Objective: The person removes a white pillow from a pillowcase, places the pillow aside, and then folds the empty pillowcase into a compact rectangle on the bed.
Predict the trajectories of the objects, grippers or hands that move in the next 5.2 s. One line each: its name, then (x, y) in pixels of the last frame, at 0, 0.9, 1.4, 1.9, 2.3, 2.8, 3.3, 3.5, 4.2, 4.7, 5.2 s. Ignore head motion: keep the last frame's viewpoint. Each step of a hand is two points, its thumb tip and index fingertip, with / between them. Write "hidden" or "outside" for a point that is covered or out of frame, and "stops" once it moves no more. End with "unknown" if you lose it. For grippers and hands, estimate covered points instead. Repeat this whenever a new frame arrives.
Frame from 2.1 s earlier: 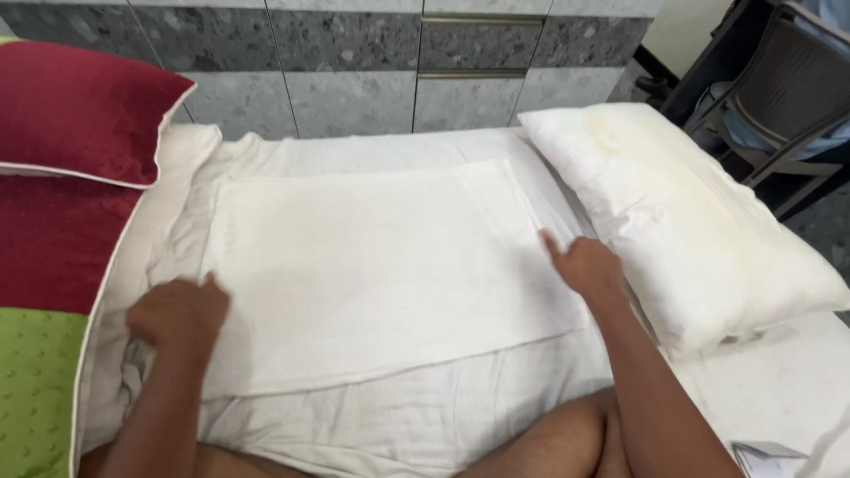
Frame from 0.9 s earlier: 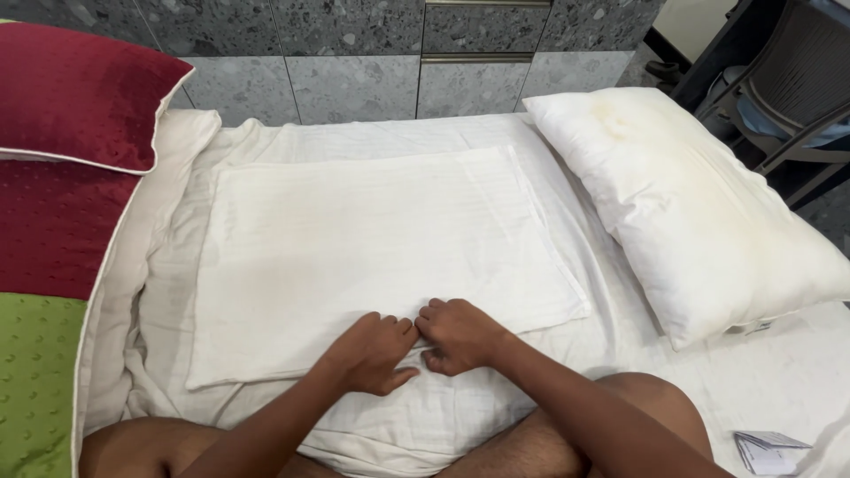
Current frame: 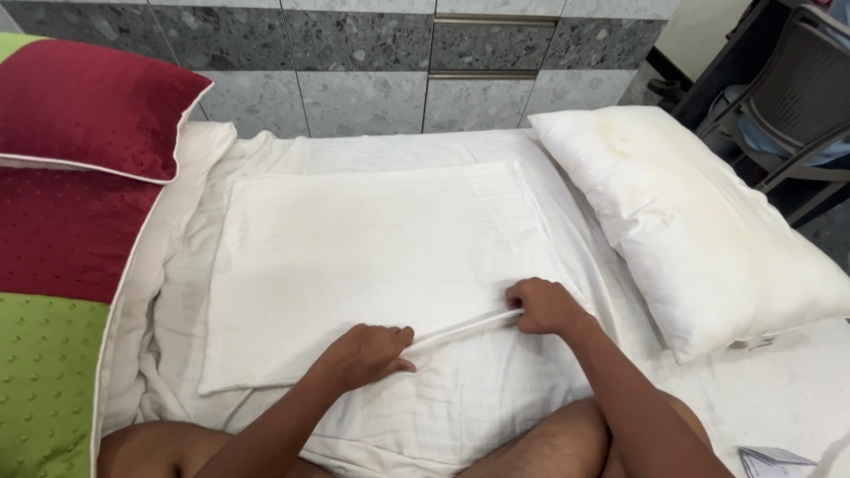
white pillowcase: (385, 263) (387, 257) (387, 254) (380, 243) (382, 236) (384, 206) (384, 194) stops
left hand: (414, 362)/(397, 347) (352, 332)/(337, 330) (246, 334)/(231, 344) (211, 287)/(210, 289) (216, 232)/(212, 234) (230, 179)/(225, 181) (296, 170)/(287, 156) (392, 186)/(397, 166) (399, 197)/(405, 173) (390, 193)/(384, 158) (259, 186)/(222, 169)
right hand: (527, 320)/(520, 310) (550, 278)/(553, 278) (554, 270)/(555, 270) (555, 260)/(555, 258) (554, 222)/(553, 220) (538, 170)/(538, 170) (497, 163)/(497, 140) (400, 210)/(395, 175) (401, 210)/(408, 177) (431, 205)/(442, 173) (523, 182)/(550, 172)

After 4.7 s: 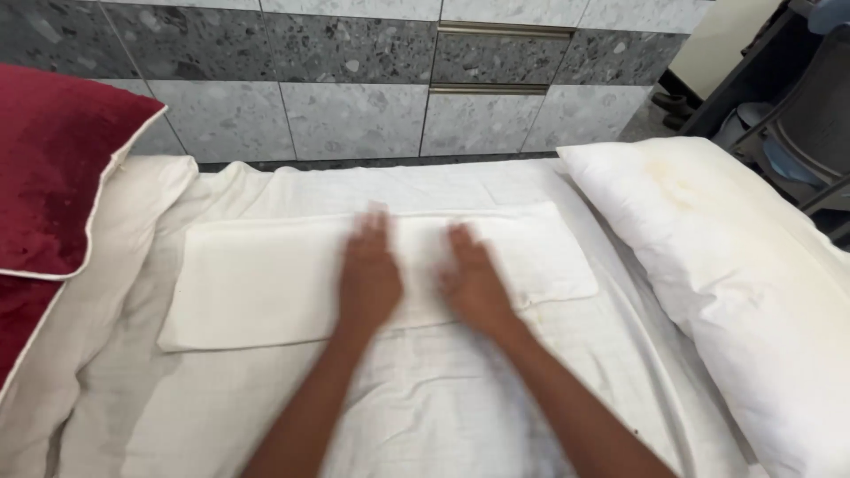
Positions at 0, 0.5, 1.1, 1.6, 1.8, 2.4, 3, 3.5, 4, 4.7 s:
left hand: (390, 258)/(382, 216) (230, 248)/(184, 228) (269, 233)/(258, 204) (396, 285)/(392, 251) (273, 283)/(256, 250) (386, 262)/(380, 229) (221, 263)/(187, 228) (199, 330)/(222, 330) (195, 333)/(201, 337) (186, 340)/(190, 339)
right hand: (439, 271)/(451, 231) (543, 236)/(574, 223) (525, 227)/(547, 199) (423, 288)/(439, 247) (514, 271)/(536, 236) (389, 254)/(399, 221) (547, 236)/(568, 217) (584, 296)/(560, 302) (576, 289)/(565, 291) (594, 285)/(603, 284)

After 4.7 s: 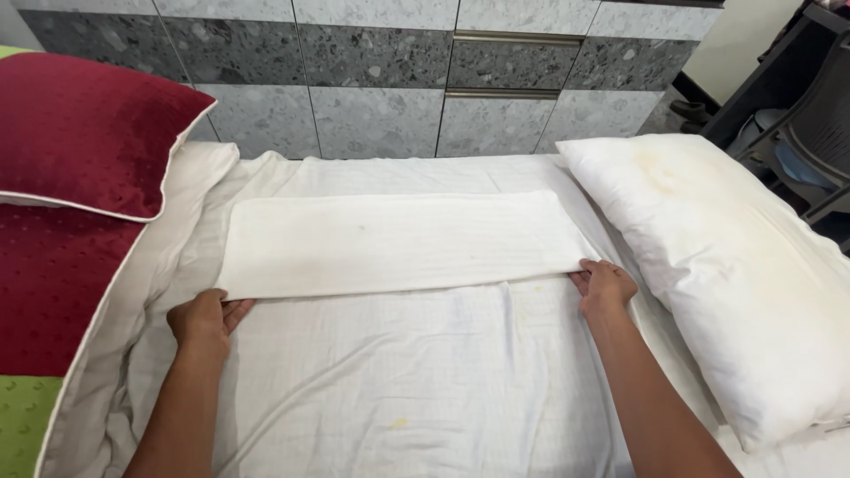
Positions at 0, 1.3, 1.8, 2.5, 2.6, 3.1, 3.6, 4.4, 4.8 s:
white pillowcase: (402, 243) (404, 278) (413, 318) stops
left hand: (224, 292)/(227, 293) (213, 326)/(221, 331) (203, 372)/(212, 377) (388, 288)/(381, 252) (338, 279)/(328, 247) (284, 300)/(262, 260) (227, 332)/(200, 337) (234, 337)/(207, 358) (233, 318)/(223, 332)
right hand: (587, 263)/(596, 263) (593, 303)/(591, 307) (608, 342)/(608, 345) (486, 280)/(508, 250) (532, 274)/(555, 246) (519, 289)/(544, 256) (521, 315)/(541, 282) (521, 306)/(544, 276) (520, 305)/(543, 277)

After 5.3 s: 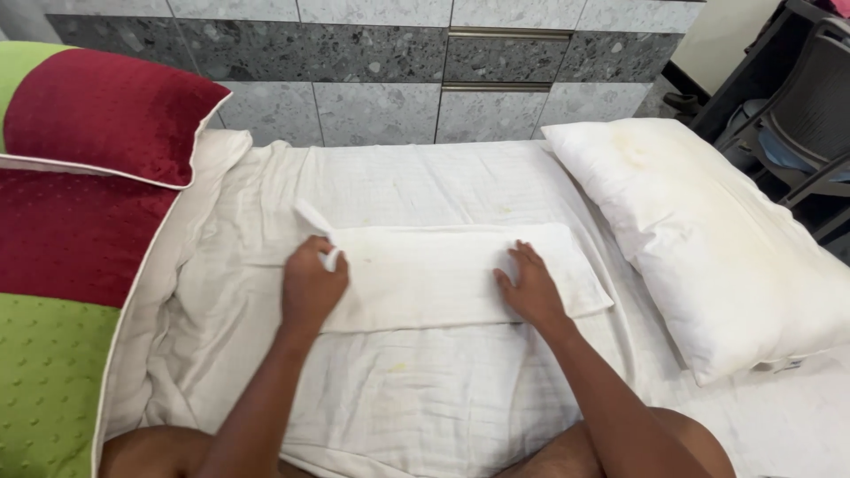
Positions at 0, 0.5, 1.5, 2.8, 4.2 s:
white pillowcase: (445, 276) (468, 280) (472, 286) (475, 292) (458, 293)
left hand: (341, 254)/(330, 249) (445, 303)/(433, 288) (401, 244)/(393, 241) (407, 251)/(405, 233) (494, 275)/(495, 272)
right hand: (499, 273)/(514, 250) (451, 277)/(442, 295) (450, 272)/(447, 271) (462, 283)/(469, 261) (559, 291)/(585, 299)

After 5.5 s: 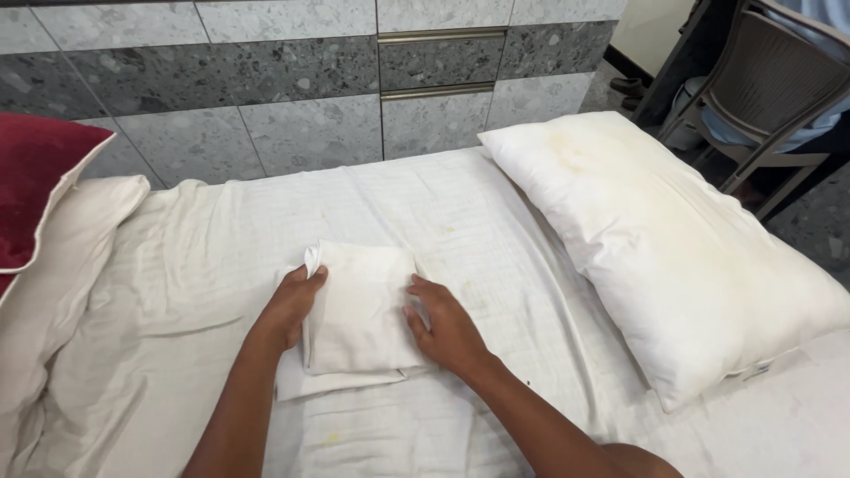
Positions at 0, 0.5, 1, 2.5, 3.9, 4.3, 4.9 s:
white pillowcase: (361, 313) (358, 312) (360, 311) (354, 322) (404, 334) (394, 332) (391, 332)
left hand: (325, 268)/(332, 269) (337, 258)/(347, 258) (325, 262)/(324, 263) (314, 297)/(283, 301) (335, 292)/(336, 317) (349, 294)/(339, 307) (411, 311)/(406, 278)
right hand: (408, 309)/(410, 289) (392, 310)/(404, 269) (427, 356)/(438, 284) (413, 340)/(436, 349) (440, 303)/(453, 312) (430, 303)/(439, 310) (418, 309)/(421, 274)

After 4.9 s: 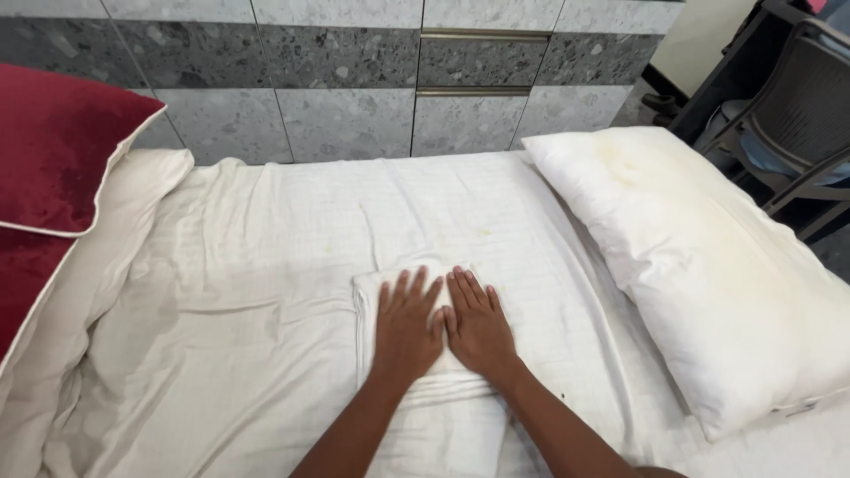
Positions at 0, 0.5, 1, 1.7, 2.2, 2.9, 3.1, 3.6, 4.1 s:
left hand: (441, 310)/(438, 276) (408, 283)/(397, 252) (419, 323)/(406, 288) (415, 302)/(408, 269) (408, 295)/(384, 256) (395, 344)/(380, 303) (391, 352)/(376, 305) (354, 303)/(346, 305) (384, 320)/(367, 326)
right hand: (447, 308)/(453, 273) (437, 305)/(450, 269) (425, 321)/(462, 277) (421, 302)/(434, 266) (441, 304)/(471, 260) (455, 330)/(488, 288) (479, 322)/(520, 286) (494, 297)/(500, 307) (483, 293)/(489, 304)

